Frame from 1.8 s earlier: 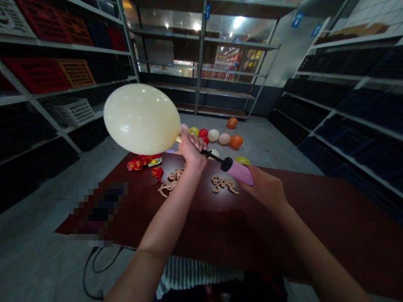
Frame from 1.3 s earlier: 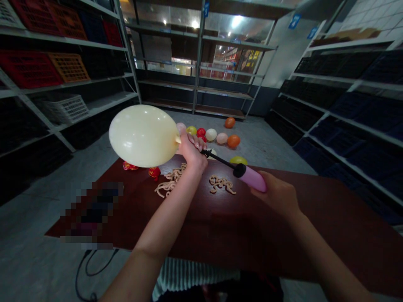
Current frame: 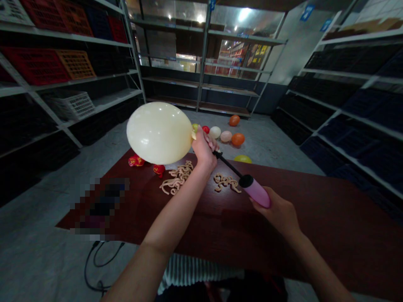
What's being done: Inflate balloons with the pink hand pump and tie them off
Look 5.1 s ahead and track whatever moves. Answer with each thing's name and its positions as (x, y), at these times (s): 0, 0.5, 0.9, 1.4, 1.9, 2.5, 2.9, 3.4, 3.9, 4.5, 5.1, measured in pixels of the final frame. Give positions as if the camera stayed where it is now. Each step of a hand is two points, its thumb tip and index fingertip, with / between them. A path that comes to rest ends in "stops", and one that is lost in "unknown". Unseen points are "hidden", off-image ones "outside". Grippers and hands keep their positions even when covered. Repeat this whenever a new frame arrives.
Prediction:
cream balloon: (160, 133) (173, 116) (147, 112) (150, 144) (136, 131) (150, 129) (156, 146) (135, 122) (147, 141) (151, 146) (132, 142)
pink hand pump: (253, 189) (230, 169) (247, 178) (248, 162) (226, 158) (260, 171) (233, 160) (239, 166) (257, 173) (231, 160) (261, 172)
left hand: (198, 124)/(206, 141) (203, 126)/(206, 142) (184, 122)/(191, 138) (179, 125)/(193, 141) (184, 124)/(193, 140) (189, 126)/(199, 142) (188, 131)/(198, 146) (185, 126)/(192, 140) (182, 122)/(194, 140) (186, 124)/(194, 140) (177, 122)/(185, 138)
right hand: (254, 197)/(257, 189) (230, 180)/(237, 172) (250, 185)/(254, 175) (253, 169)/(254, 160) (230, 164)/(233, 155) (266, 176)/(264, 168) (241, 169)/(244, 160) (241, 172)/(245, 161) (260, 180)/(262, 169) (236, 167)/(240, 155) (265, 178)/(267, 167)

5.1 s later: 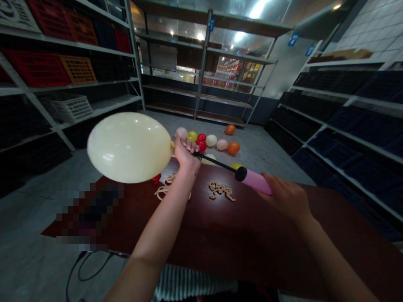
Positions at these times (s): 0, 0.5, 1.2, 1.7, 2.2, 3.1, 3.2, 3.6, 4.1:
cream balloon: (130, 148) (139, 128) (133, 124) (148, 152) (149, 134) (134, 137) (143, 134) (146, 132) (137, 149)
pink hand pump: (253, 180) (222, 164) (247, 177) (245, 174) (223, 167) (236, 172) (228, 168) (232, 171) (253, 181)
left hand: (175, 130)/(182, 145) (180, 130)/(188, 148) (178, 132)/(183, 145) (186, 135)/(193, 149) (183, 131)/(189, 146) (184, 131)/(193, 148) (185, 132)/(195, 149) (185, 132)/(193, 148) (182, 132)/(191, 147)
right hand: (257, 186)/(260, 175) (228, 173)/(229, 160) (250, 183)/(252, 173) (248, 180)/(249, 169) (224, 175)/(228, 163) (239, 180)/(241, 170) (234, 175)/(236, 165) (234, 177)/(236, 166) (257, 188)/(255, 175)

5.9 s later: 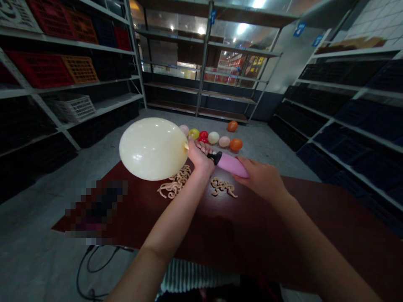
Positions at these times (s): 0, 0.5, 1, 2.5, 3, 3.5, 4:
cream balloon: (154, 148) (135, 127) (143, 150) (148, 139) (151, 145) (153, 130) (145, 140)
pink hand pump: (231, 165) (236, 170) (258, 177) (244, 177) (227, 170) (250, 187) (238, 173)
left hand: (191, 137)/(197, 148) (178, 131)/(182, 142) (184, 130)/(193, 146) (183, 133)/(191, 148) (191, 135)/(199, 150) (189, 135)/(194, 147) (179, 130)/(188, 144)
right hand: (236, 173)/(237, 158) (238, 177)/(241, 163) (259, 185)/(261, 173) (248, 183)/(243, 169) (228, 177)/(229, 167) (251, 195)/(254, 182) (240, 180)/(242, 169)

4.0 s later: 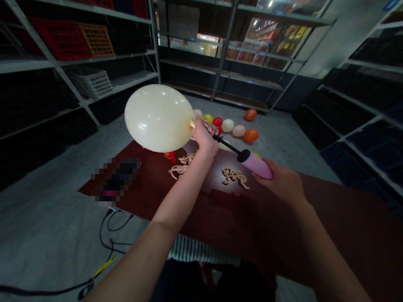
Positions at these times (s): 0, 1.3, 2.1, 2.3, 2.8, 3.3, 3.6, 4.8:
cream balloon: (159, 118) (160, 111) (173, 119) (179, 116) (158, 117) (159, 121) (166, 104) (167, 120)
pink hand pump: (255, 164) (266, 176) (246, 159) (245, 160) (263, 177) (258, 169) (243, 157) (264, 174)
left hand: (195, 111)/(204, 127) (206, 110)/(212, 128) (211, 113)/(217, 132) (211, 115)/(216, 132) (200, 113)/(201, 126) (202, 111)/(206, 128) (210, 114)/(213, 132) (208, 113)/(212, 129)
right hand: (254, 172)/(259, 161) (263, 185)/(265, 172) (244, 169)/(246, 157) (243, 169)/(247, 158) (262, 187)/(262, 170) (257, 178)/(257, 164) (242, 166)/(245, 157) (261, 183)/(262, 169)

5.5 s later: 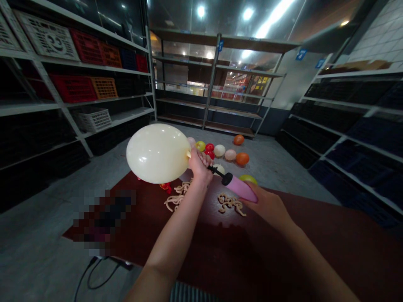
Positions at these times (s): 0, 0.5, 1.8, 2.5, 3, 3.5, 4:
cream balloon: (159, 154) (153, 149) (131, 152) (135, 149) (145, 153) (145, 150) (223, 125)
pink hand pump: (239, 187) (254, 194) (253, 168) (240, 172) (250, 175) (232, 175) (246, 224)
left hand: (194, 144)/(200, 159) (191, 143)/(197, 159) (165, 134)/(174, 151) (194, 144)/(202, 159) (180, 143)/(188, 155) (196, 143)/(205, 159) (232, 157)/(231, 169)
right hand: (242, 196)/(241, 183) (256, 200)/(257, 190) (248, 173)/(251, 164) (234, 177)/(237, 171) (245, 180)/(246, 175) (226, 185)/(227, 169) (229, 195)/(226, 189)

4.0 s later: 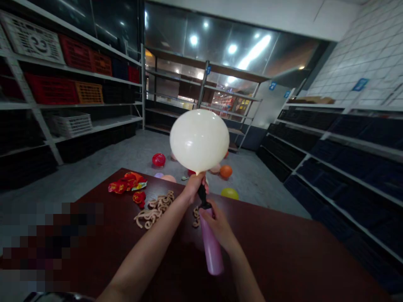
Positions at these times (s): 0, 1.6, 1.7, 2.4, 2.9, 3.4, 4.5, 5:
cream balloon: (200, 140) (239, 176) (234, 173) (225, 172) (241, 177) (244, 174) (234, 161) (218, 163)
pink hand pump: (210, 238) (212, 255) stops
small tan balloon tie: hidden hidden hidden hidden hidden hidden (215, 179) (203, 171)
right hand: (201, 209)/(199, 202) (213, 202)/(209, 186) (214, 202)/(210, 190) (211, 198)/(206, 198) (220, 194)/(216, 193) (222, 193)/(218, 192) (217, 178)/(215, 177) (203, 178)/(201, 180)

